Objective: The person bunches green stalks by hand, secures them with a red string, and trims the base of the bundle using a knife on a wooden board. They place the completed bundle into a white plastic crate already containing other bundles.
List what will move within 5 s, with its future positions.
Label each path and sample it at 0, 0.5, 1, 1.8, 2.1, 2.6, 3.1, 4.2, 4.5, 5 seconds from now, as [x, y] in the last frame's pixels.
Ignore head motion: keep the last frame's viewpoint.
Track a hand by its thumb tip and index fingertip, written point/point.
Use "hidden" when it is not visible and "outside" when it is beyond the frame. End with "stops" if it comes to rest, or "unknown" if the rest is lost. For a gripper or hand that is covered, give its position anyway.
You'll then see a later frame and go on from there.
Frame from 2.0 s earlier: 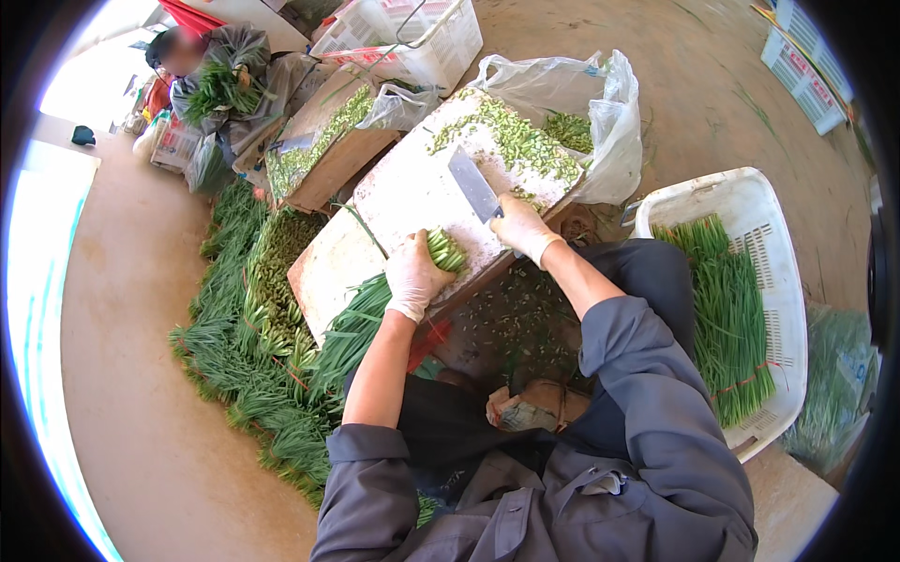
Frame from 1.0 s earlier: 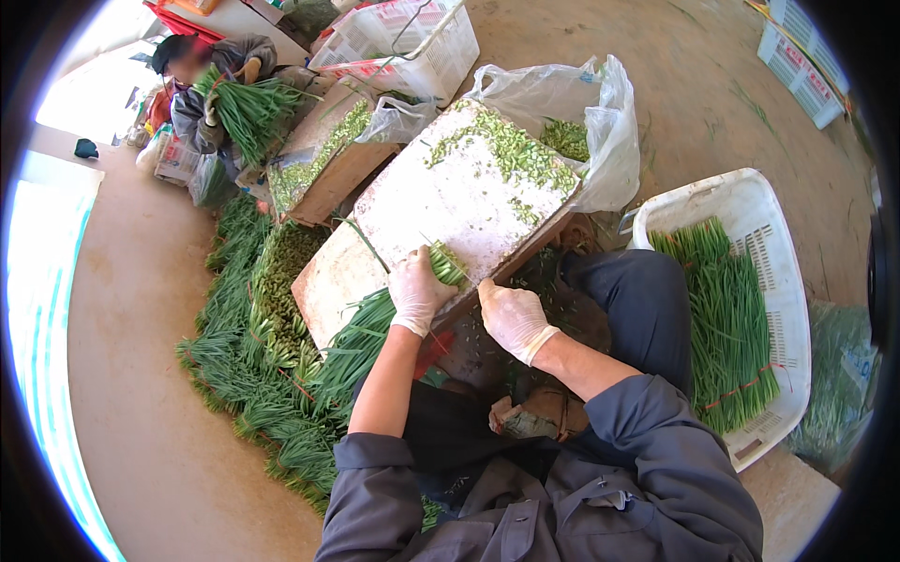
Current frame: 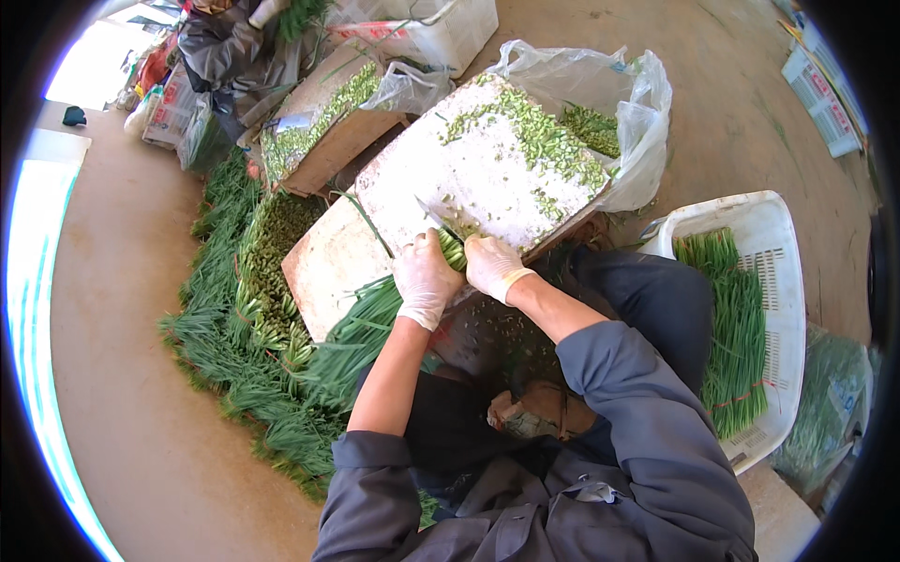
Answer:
cleaver with black handle: [442, 223] [522, 178] [474, 257] [487, 174] [514, 177] [514, 177] [514, 177] [514, 177] [514, 177] hidden
bundle of green stalks: [387, 299] [398, 296] [374, 299] [368, 310] [374, 288] [434, 298] [443, 320] [491, 307] [491, 317] [493, 291]
red string: hidden hidden hidden hidden hidden [464, 329] [488, 327] [508, 384] [553, 324] [541, 371]
left hand: [457, 259]/[435, 241] [448, 295]/[399, 219] [417, 299]/[388, 261] [416, 307]/[386, 266] [406, 303]/[415, 272] [398, 320]/[369, 276] [484, 344]/[477, 328] [457, 297]/[495, 284] [454, 307]/[499, 291] [490, 315]/[495, 291]
right hand: [475, 255]/[477, 253] [548, 211]/[548, 203] [506, 292]/[512, 289] [511, 198]/[524, 183] [484, 237]/[486, 235] [498, 333]/[480, 331] [489, 369]/[493, 326] [489, 333]/[489, 328] [565, 235]/[579, 227] [497, 288]/[505, 248]

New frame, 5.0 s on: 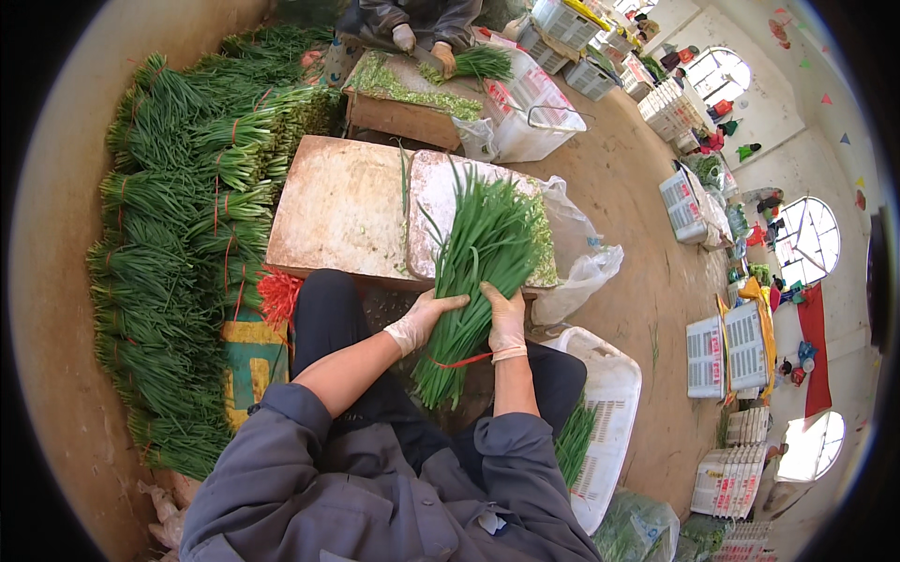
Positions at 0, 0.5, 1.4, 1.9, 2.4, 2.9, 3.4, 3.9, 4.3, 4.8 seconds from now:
right hand: [483, 285]/[496, 269] [477, 281]/[503, 260] [477, 275]/[515, 254] [513, 282]/[527, 272] [496, 289]/[513, 271] [481, 279]/[532, 250] [483, 286]/[519, 239] [488, 285]/[497, 262] [485, 286]/[496, 270] [487, 283]/[494, 273]

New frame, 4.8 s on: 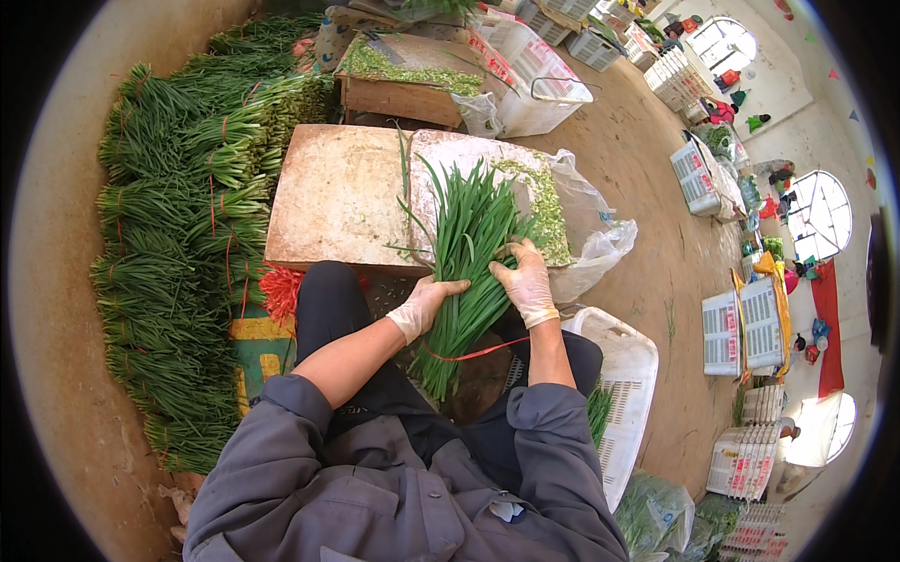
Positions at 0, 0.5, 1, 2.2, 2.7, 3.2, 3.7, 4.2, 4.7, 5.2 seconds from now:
left hand: [467, 282]/[468, 276] [465, 282]/[467, 276] [457, 273]/[458, 270] [456, 276]/[459, 271] [457, 272]/[460, 273] [457, 273]/[460, 272] [453, 267]/[460, 274] [449, 266]/[466, 278] [450, 267]/[467, 278] [454, 272]/[470, 282]
right hand: [494, 267]/[502, 256] [492, 267]/[502, 256] [501, 264]/[505, 267] [479, 262]/[489, 253] [554, 255]/[555, 253] [498, 264]/[515, 250] [512, 266]/[535, 253] [471, 270]/[502, 230] [460, 268]/[471, 236] [469, 265]/[475, 250]

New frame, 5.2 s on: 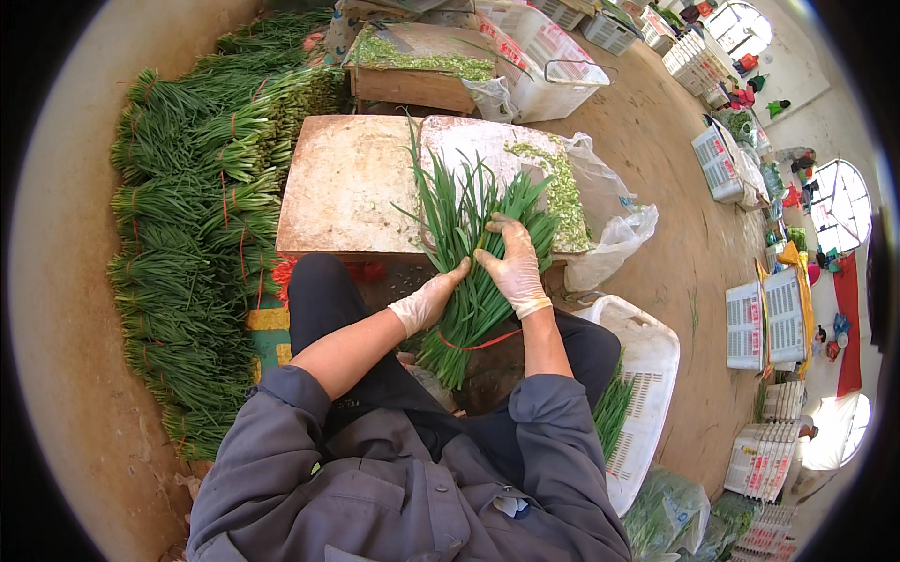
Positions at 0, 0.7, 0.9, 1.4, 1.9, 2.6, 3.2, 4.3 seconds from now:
left hand: [466, 258]/[483, 269] [459, 285]/[468, 275] stops
right hand: [480, 252]/[486, 235] [494, 274]/[496, 271] [495, 264]/[494, 258] [489, 271]/[492, 263] [476, 296]/[508, 263] [492, 267]/[501, 240] [475, 270]/[486, 269] [465, 308]/[468, 299]

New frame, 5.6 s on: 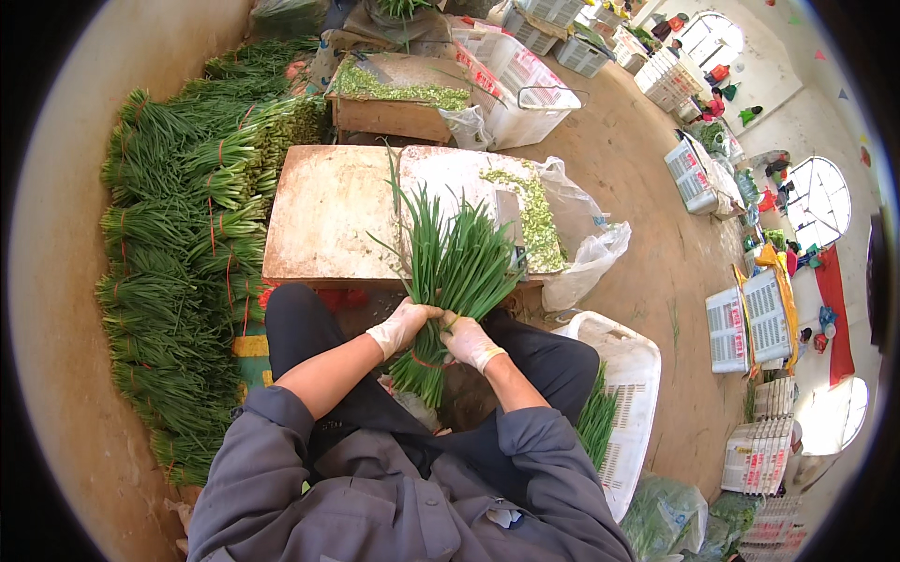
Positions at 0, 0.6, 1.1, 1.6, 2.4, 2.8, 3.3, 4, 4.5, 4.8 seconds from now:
bundle of green stalks: [447, 291] [444, 288] [446, 294] [426, 283] [468, 291] [442, 291] [440, 297] [435, 293] [433, 298] [425, 288]
red string: [426, 364] [437, 364] [446, 365] [435, 358] [451, 321] [432, 348] [428, 362] [427, 349] [403, 361] [412, 347]
left hand: [438, 310]/[438, 292] [435, 310]/[444, 285] [442, 315]/[450, 288] [436, 301]/[439, 281] [426, 268]/[417, 251] [429, 279]/[442, 284] [429, 286]/[443, 291] [425, 276]/[437, 280] [432, 294]/[429, 281] [409, 266]/[406, 264]
right hand: [438, 333]/[437, 324] [445, 328]/[444, 322] [486, 261]/[488, 257] [515, 313]/[519, 311] [480, 306]/[461, 298] [469, 311]/[444, 303] [481, 313]/[490, 300] [484, 304]/[483, 306] [509, 279]/[508, 282] [504, 291]/[513, 287]

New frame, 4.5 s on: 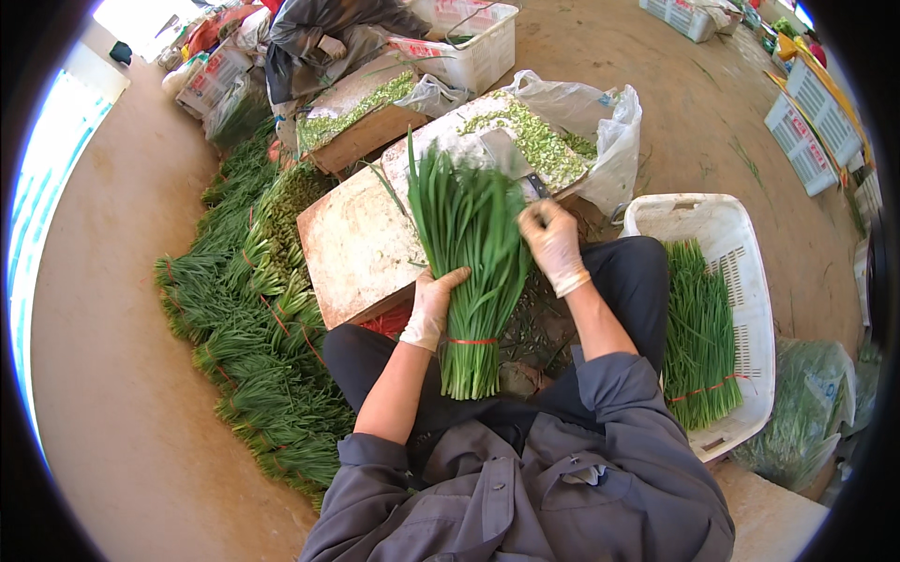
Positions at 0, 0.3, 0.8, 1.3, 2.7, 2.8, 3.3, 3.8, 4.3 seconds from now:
bundle of green stalks: [470, 270] [462, 264] [482, 262] [481, 255] stops
red string: [471, 341] [477, 323] [489, 333] stops
left hand: [464, 268]/[460, 256] [432, 254]/[436, 252] [445, 252]/[456, 251] [437, 252]/[454, 248] [450, 254]/[467, 249] stops
right hand: [526, 213]/[528, 216] [539, 225]/[552, 215] [506, 242]/[507, 231] [508, 234]/[519, 213] [500, 225]/[512, 207] [503, 224]/[517, 211] [513, 220]/[515, 198] [519, 209]/[520, 204] [542, 194]/[552, 172]

